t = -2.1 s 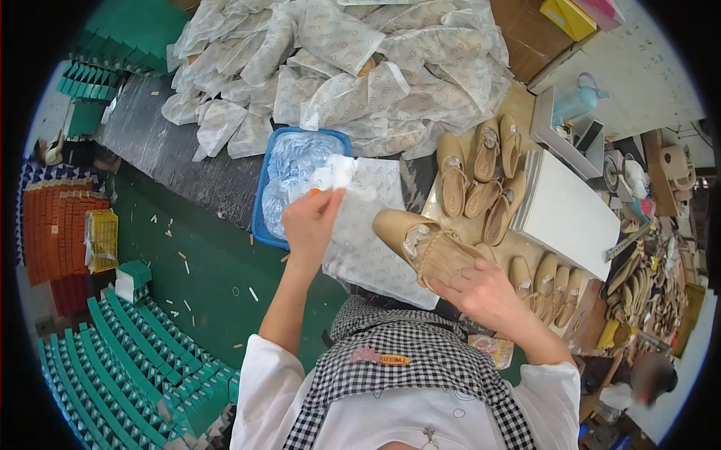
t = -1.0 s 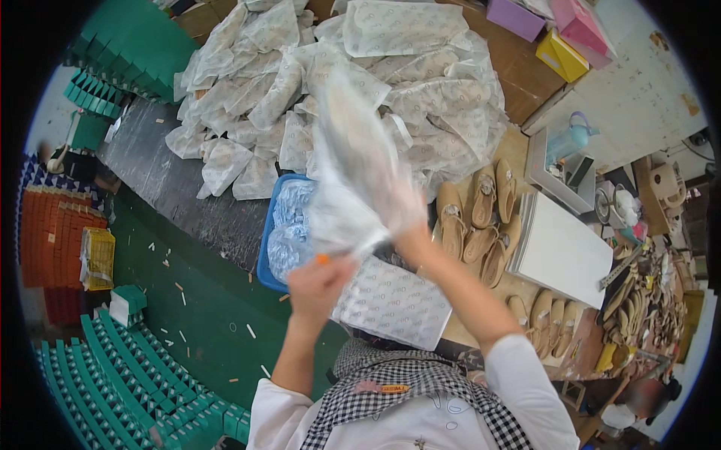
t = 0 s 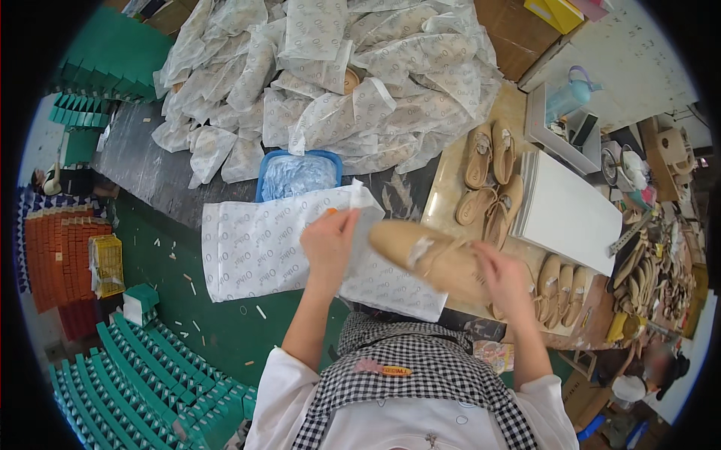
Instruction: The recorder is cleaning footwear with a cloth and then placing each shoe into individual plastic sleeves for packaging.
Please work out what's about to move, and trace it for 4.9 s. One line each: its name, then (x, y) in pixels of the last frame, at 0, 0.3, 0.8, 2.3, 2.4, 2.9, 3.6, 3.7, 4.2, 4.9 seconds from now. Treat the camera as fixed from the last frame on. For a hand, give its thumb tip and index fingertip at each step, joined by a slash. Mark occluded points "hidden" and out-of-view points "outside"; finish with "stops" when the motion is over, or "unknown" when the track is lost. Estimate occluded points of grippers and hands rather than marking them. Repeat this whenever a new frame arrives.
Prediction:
tan mule shoe: (433, 259) (400, 272) hidden hidden hidden hidden hidden hidden hidden hidden
tan mule shoe: (504, 211) (504, 211) (504, 211) (434, 281) (419, 309) (247, 94) hidden hidden hidden hidden
tan mule shoe: (474, 206) (474, 206) (474, 206) (474, 206) (474, 206) (474, 206) (474, 206) (474, 206) (477, 204) (390, 273)
bunch of white printed sleeves: (276, 247) (305, 207) (346, 235) (360, 276) (354, 254) (284, 265) (329, 183) (352, 186) (344, 201) (331, 235)
white printed shoe sleeve: (358, 231) (380, 208) (360, 183) hidden hidden hidden hidden hidden hidden hidden
white printed shoe sleeve: hidden hidden hidden hidden (367, 247) (244, 89) hidden hidden hidden hidden
left hand: (363, 217)/(355, 222) (390, 267)/(390, 262) (337, 219)/(338, 231) (343, 252)/(342, 250) (376, 281)/(375, 273) (263, 263)/(265, 260) (338, 195)/(338, 195) (346, 199)/(346, 198) (332, 203)/(332, 203) (376, 273)/(379, 261)
right hand: (479, 254)/(474, 242) (426, 287)/(423, 259) (376, 229)/(369, 226) (475, 290)/(463, 285) (462, 306)/(454, 291) (294, 184)/(299, 162) (419, 194)/(418, 174) (399, 182)/(402, 159) (464, 218)/(468, 213) (409, 270)/(400, 254)

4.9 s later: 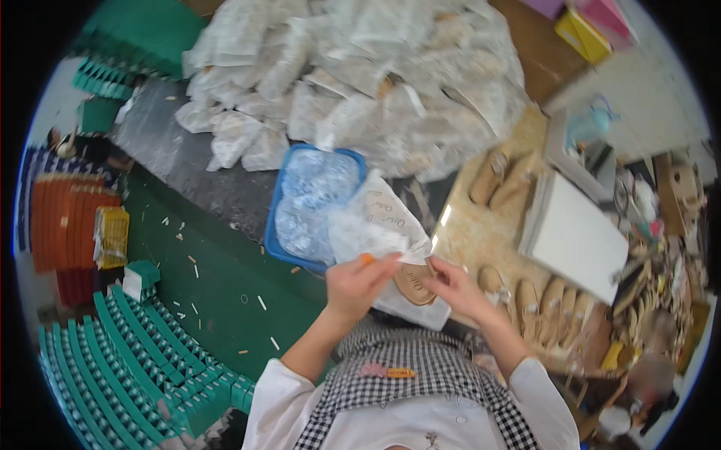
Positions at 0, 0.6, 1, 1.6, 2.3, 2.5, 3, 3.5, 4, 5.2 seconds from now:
tan mule shoe: (515, 180) (515, 180) (522, 186) (416, 301) hidden hidden hidden hidden hidden hidden
tan mule shoe: (495, 290) (495, 290) (495, 290) (495, 290) (495, 290) (495, 290) (495, 290) (495, 290) (492, 298) (410, 284)
bunch of white printed sleeves: (355, 234) (385, 248) (403, 243) (370, 239) hidden hidden hidden hidden hidden hidden
bunch of white printed sleeves: hidden hidden hidden hidden (402, 278) (402, 278) (405, 280) (411, 283) (418, 286) (280, 247)
left hand: (393, 275)/(398, 264) (364, 206)/(361, 214) (408, 244)/(404, 230) (396, 273)/(398, 262) (448, 296)/(438, 281) (452, 299)/(438, 284) (438, 290)/(432, 285) (413, 285)/(409, 280) (420, 278)/(418, 267) (354, 285)/(357, 268)
right hand: (424, 276)/(416, 261) (419, 246)/(420, 239) (515, 210)/(517, 208) (436, 306)/(435, 279) (466, 300)/(462, 292) (449, 310)/(444, 301) (458, 314)/(451, 304) (435, 306)/(427, 297) (505, 315)/(511, 305) (419, 277)/(410, 271)

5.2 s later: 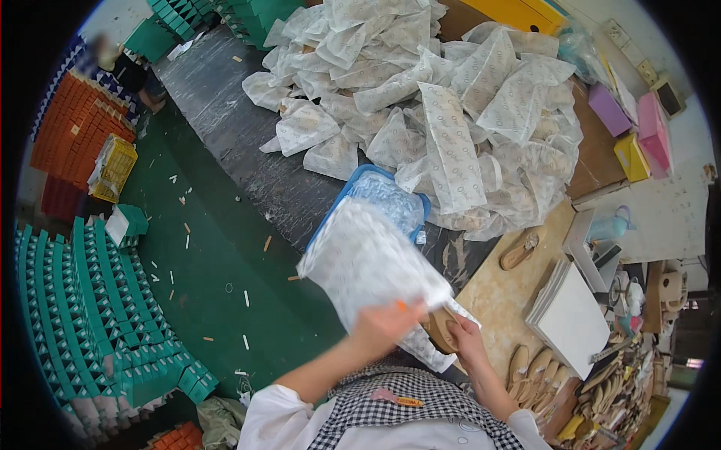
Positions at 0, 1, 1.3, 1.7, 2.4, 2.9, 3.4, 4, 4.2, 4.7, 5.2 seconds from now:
tan mule shoe: (519, 250) (523, 250) (504, 289) (456, 229) hidden hidden hidden hidden hidden hidden hidden
tan mule shoe: (551, 389) (551, 389) (551, 389) (551, 389) (551, 389) (518, 385) (487, 112) hidden hidden hidden hidden
tan mule shoe: (547, 383) (547, 383) (547, 383) (547, 383) (547, 383) (547, 383) (547, 383) (522, 373) (535, 372) (532, 230) hidden
bunch of white printed sleeves: (360, 264) (410, 240) (406, 233) (433, 254) (426, 307) (461, 310) (390, 314) (453, 333) (456, 325) (416, 327) (437, 339)
white printed shoe sleeve: hidden hidden (433, 257) (444, 208) hidden hidden hidden hidden hidden hidden hidden
white printed shoe sleeve: hidden hidden hidden hidden (439, 330) (459, 255) (478, 106) hidden hidden hidden hidden
white printed shoe sleeve: hidden hidden hidden hidden hidden hidden hidden (462, 346) (463, 340) (475, 173) hidden
left hand: (409, 317)/(419, 303) (410, 239)/(408, 234) (433, 241)/(429, 234) (436, 307)/(436, 300) (441, 299)/(432, 299) (476, 317)/(474, 311) (378, 336)/(377, 336) (453, 324)/(449, 321) (458, 322)/(457, 315) (406, 346)/(404, 345) (431, 325)/(425, 322)
right hand: (451, 322)/(443, 314) (513, 266)/(521, 264) (522, 317)/(519, 309) (467, 264)/(471, 242) (545, 401)/(549, 401) (533, 400)/(531, 394) (429, 283)/(419, 255) (511, 390)/(514, 391) (528, 395)/(527, 391) (445, 296)/(436, 271) (513, 373)/(522, 370)

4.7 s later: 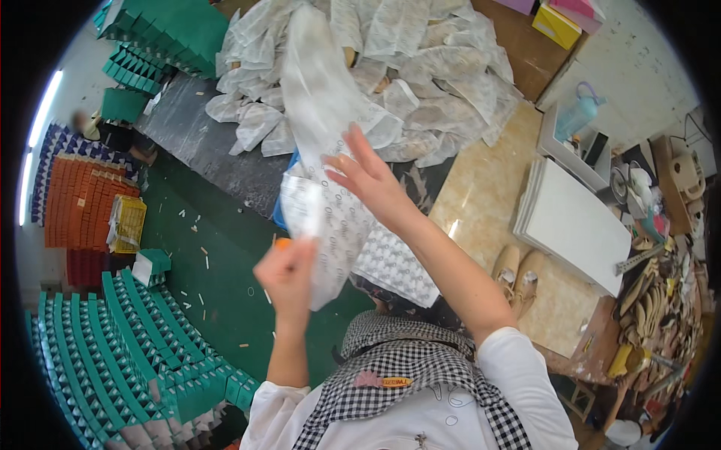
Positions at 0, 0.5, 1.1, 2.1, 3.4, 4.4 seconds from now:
tan mule shoe: (526, 281) (526, 281) (446, 306) (332, 255) hidden hidden
bunch of white printed sleeves: (323, 231) (382, 254) (404, 265) (265, 244) (347, 235) (260, 260)
white printed shoe sleeve: hidden (380, 274) hidden (280, 208) hidden hidden
left hand: (313, 247)/(312, 248) (360, 236)/(356, 236) (427, 291)/(428, 283) (272, 257)/(272, 257) (351, 234)/(348, 232) (201, 251)/(212, 245)
right hand: (340, 194)/(334, 178) (524, 297)/(533, 291) (461, 296)/(455, 287) (358, 268)/(337, 248) (507, 303)/(516, 299) (421, 188)/(418, 170)

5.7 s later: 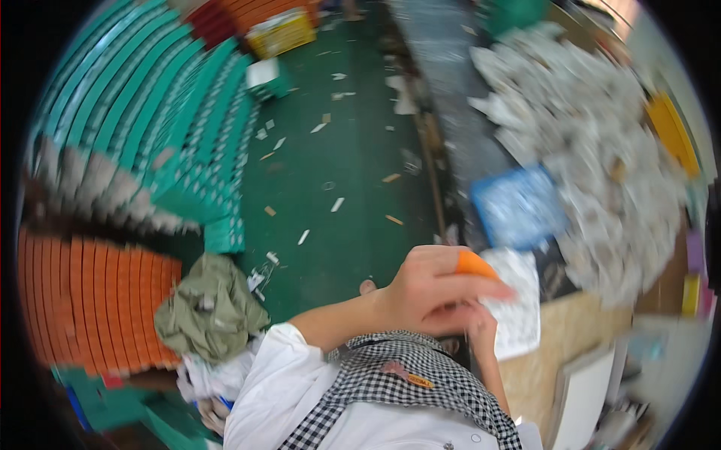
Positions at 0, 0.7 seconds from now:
left hand: (484, 326)/(501, 306) (191, 40)/(203, 50)
right hand: (472, 308)/(469, 299) (445, 223)/(447, 221)

